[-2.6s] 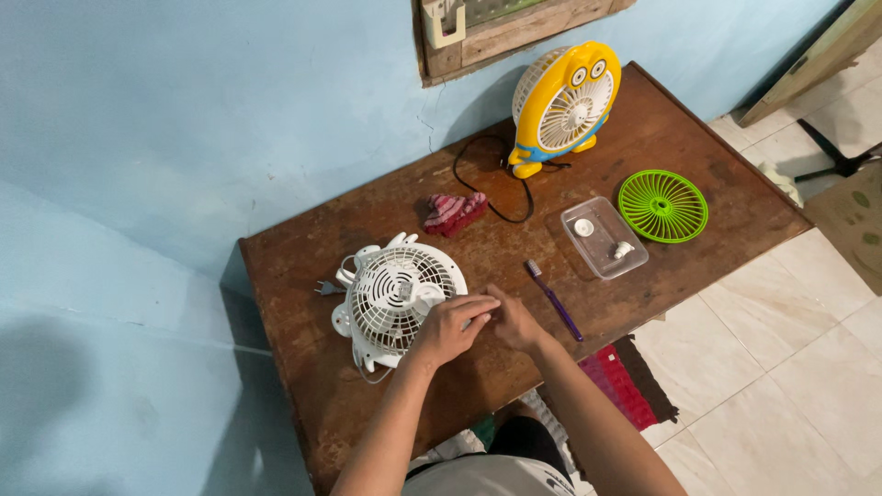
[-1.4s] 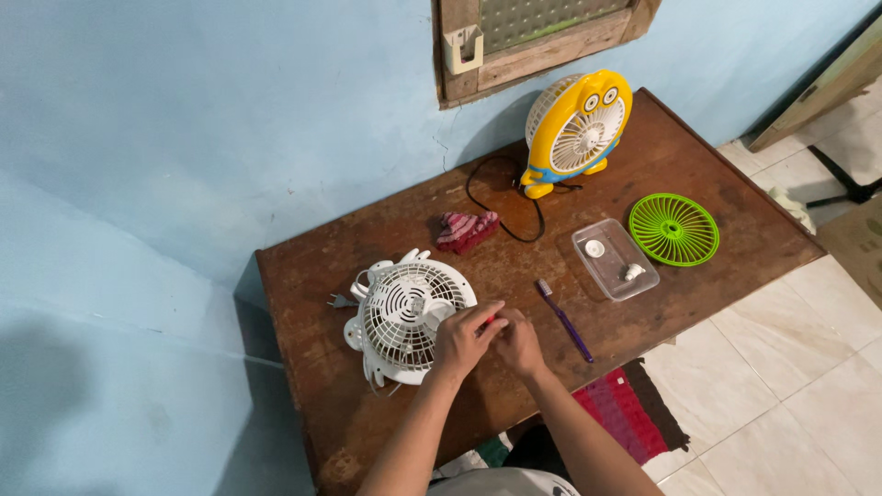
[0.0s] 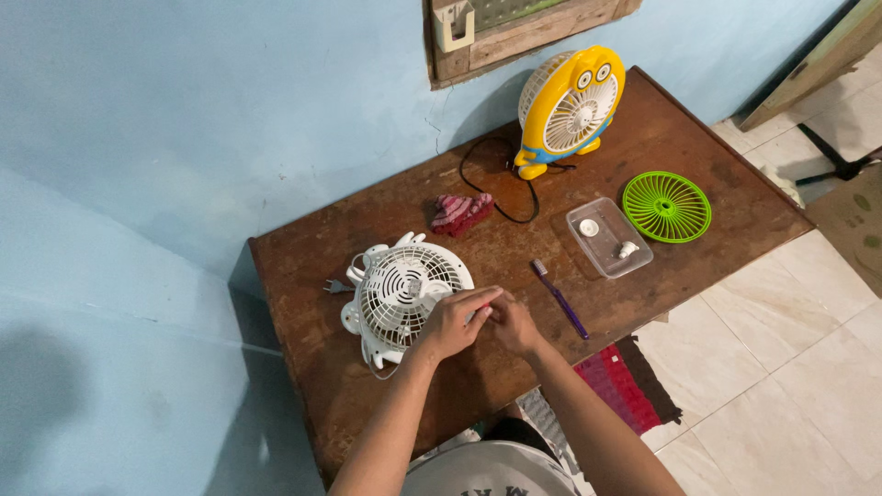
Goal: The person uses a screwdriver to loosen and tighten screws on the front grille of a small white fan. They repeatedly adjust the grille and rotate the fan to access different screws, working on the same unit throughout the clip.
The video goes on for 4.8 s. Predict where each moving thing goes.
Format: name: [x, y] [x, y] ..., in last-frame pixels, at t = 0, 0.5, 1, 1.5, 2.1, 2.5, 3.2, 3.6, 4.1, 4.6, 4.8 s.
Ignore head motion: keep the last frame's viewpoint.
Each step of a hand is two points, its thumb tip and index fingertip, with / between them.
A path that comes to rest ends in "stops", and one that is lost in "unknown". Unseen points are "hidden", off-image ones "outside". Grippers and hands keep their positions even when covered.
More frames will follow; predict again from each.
red and black screwdriver: hidden [489, 307] [491, 307] [492, 302] [490, 296] [474, 303] [472, 299] [472, 299] [464, 300] [469, 307] [470, 312]
left hand: [491, 309]/[497, 289] [489, 308]/[496, 290] [489, 309]/[497, 294] [490, 304]/[492, 289] [476, 300]/[478, 286] [446, 324]/[451, 306] [448, 328]/[455, 295] [451, 328]/[452, 297] [453, 329]/[457, 289] [454, 329]/[456, 307] [454, 341]/[455, 319]
right hand: [482, 321]/[480, 300] [481, 317]/[477, 304] [487, 324]/[486, 308] [487, 315]/[488, 299] [481, 312]/[490, 291] [483, 302]/[486, 284] [484, 310]/[479, 295] [486, 316]/[480, 306] [484, 315]/[479, 312] [484, 321]/[481, 313] [481, 331]/[476, 327]

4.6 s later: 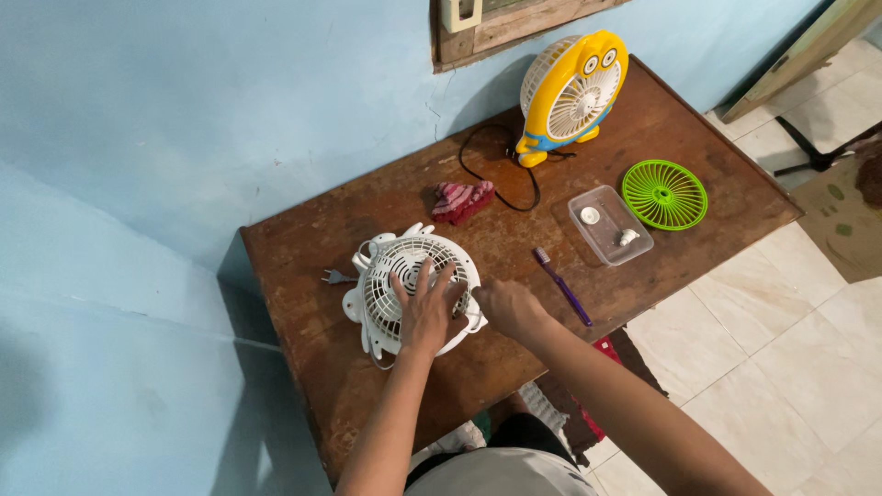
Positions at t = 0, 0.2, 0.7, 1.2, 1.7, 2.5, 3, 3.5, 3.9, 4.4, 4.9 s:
small white fan: [418, 293] [422, 296] [431, 294] [431, 290] [430, 288] [402, 277] [400, 279] [395, 291] [390, 299] stops
red and black screwdriver: [475, 292] [478, 297] [486, 312] [496, 305] [499, 319] [487, 291] [508, 298] [496, 284] [475, 288] [452, 296] [448, 306]
left hand: [463, 314]/[464, 292] [463, 326]/[463, 304] [458, 331]/[468, 308] [456, 347]/[454, 342] [486, 351]/[474, 336] [438, 342]/[423, 336] [426, 351]/[413, 343] [390, 370]/[375, 360] [403, 312]/[379, 288] [417, 321]/[400, 294] [424, 313]/[422, 294]
right hand: [491, 305]/[488, 298] [490, 316]/[484, 312] [503, 329]/[494, 322] [501, 322]/[494, 308] [500, 331]/[506, 316] [503, 279]/[499, 282] [523, 306]/[519, 296] [512, 288]/[514, 279] [468, 298]/[471, 275] [441, 304]/[455, 284] [448, 321]/[446, 303]

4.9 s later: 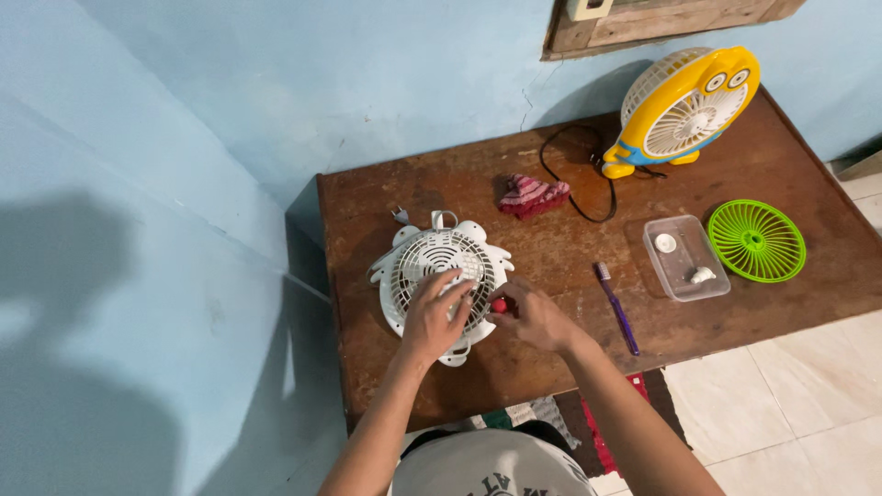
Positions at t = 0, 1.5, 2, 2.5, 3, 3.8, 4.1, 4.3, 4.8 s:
left hand: [474, 305]/[477, 286] [519, 314]/[525, 301] [523, 312]/[533, 292] [519, 315]/[529, 296] [519, 314]/[517, 293] [520, 316]/[519, 297] [512, 316]/[520, 295] [513, 311]/[521, 293] [507, 311]/[515, 291]
right hand: [495, 319]/[497, 301] [508, 318]/[499, 303] [509, 311]/[504, 288] [510, 309]/[504, 291] [508, 315]/[496, 296] [501, 321]/[508, 305] [502, 317]/[507, 301] [502, 318]/[505, 296] [495, 319]/[497, 295]

